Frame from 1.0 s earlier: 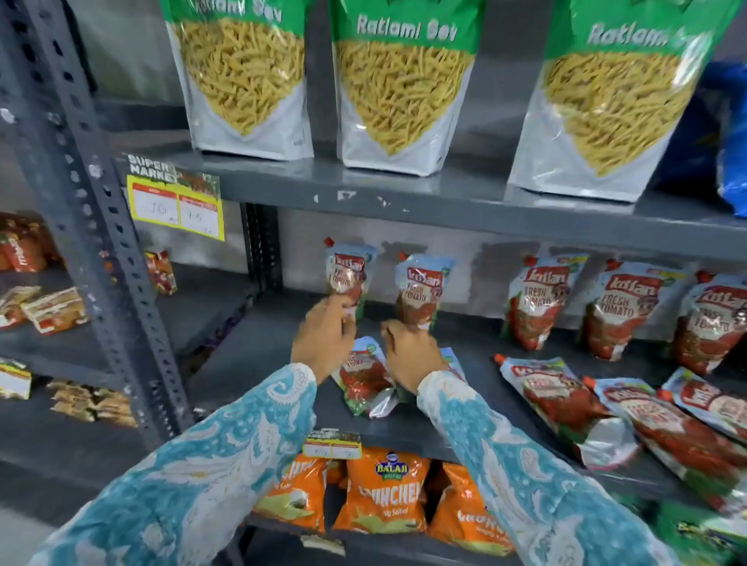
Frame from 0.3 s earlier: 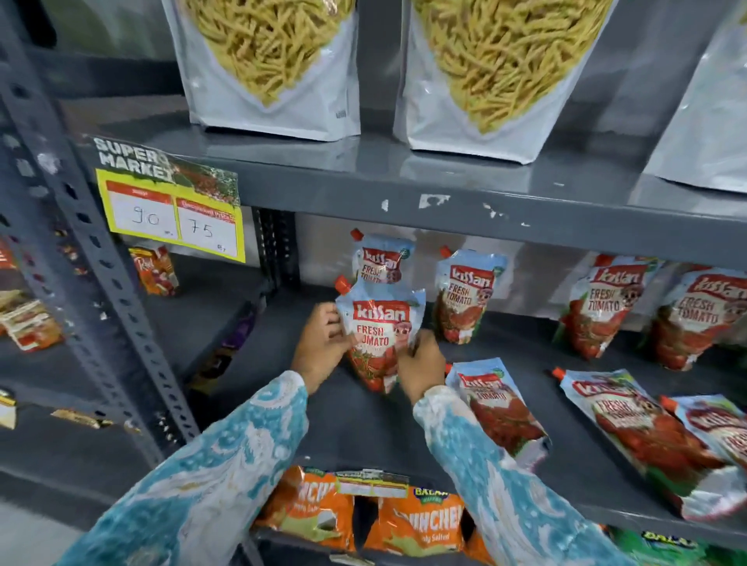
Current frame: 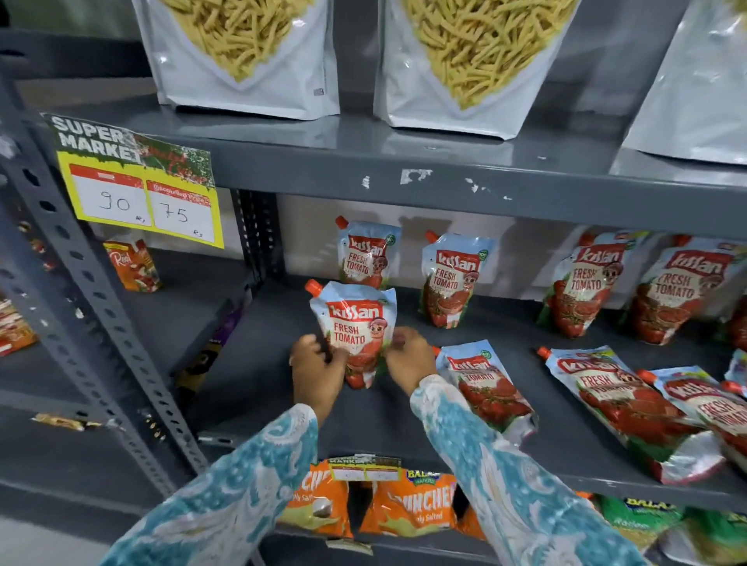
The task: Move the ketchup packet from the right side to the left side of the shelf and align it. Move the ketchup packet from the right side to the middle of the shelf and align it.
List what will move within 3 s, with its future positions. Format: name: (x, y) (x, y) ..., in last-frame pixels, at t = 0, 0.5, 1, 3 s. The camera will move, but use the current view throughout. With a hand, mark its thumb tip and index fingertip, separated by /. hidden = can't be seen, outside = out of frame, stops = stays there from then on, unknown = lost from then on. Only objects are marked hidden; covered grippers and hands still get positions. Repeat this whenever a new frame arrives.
small Kissan ketchup pouch: (486, 389) (481, 383) (464, 341) (422, 346)
large Kissan ketchup pouch: (704, 408) (704, 408) (704, 408) (738, 390)
left hand: (342, 348)/(327, 348) (466, 379)/(468, 379) (448, 349)/(435, 353) (732, 385)/(713, 380)
right hand: (394, 348)/(392, 337) (491, 373)/(491, 376) (487, 360)/(487, 353) outside

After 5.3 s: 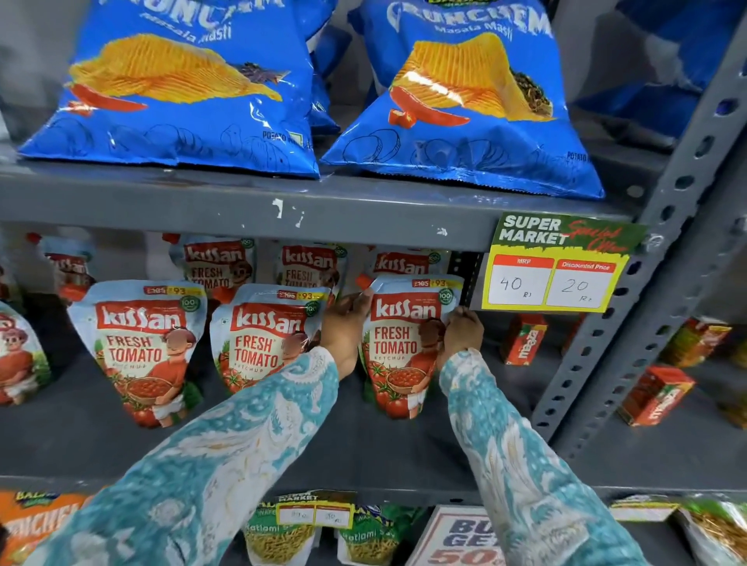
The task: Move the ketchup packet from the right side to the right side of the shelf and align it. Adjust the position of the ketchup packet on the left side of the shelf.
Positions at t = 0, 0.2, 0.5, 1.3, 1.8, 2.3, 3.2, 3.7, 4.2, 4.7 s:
small Kissan ketchup pouch: (16, 356) (16, 356) (16, 356) (16, 356) (16, 356) (16, 356) (16, 356) (16, 356) (8, 337) outside
large Kissan ketchup pouch: (140, 349) (140, 349) (140, 349) (140, 349) (140, 349) (140, 349) (160, 342) (178, 341) stops
large Kissan ketchup pouch: (261, 340) (261, 340) (261, 340) (270, 339) (295, 340) (311, 347) stops
large Kissan ketchup pouch: (404, 344) (413, 343) (415, 343) (428, 350) (428, 350) (428, 350) (428, 350) (428, 350) (428, 350) hidden
left hand: (378, 284)/(382, 299) (391, 291)/(394, 303) (388, 296)/(392, 305) (230, 295)/(238, 304) (260, 297)/(266, 305) (135, 338)/(131, 355) (109, 295)/(129, 317) outside outside outside
right hand: (454, 317)/(452, 316) (462, 317)/(455, 315) (466, 315)/(460, 315) (311, 314)/(306, 306) (336, 313)/(327, 306) (237, 349)/(217, 366) (201, 311)/(198, 317) (47, 353)/(44, 362) (17, 320)/(25, 327) outside

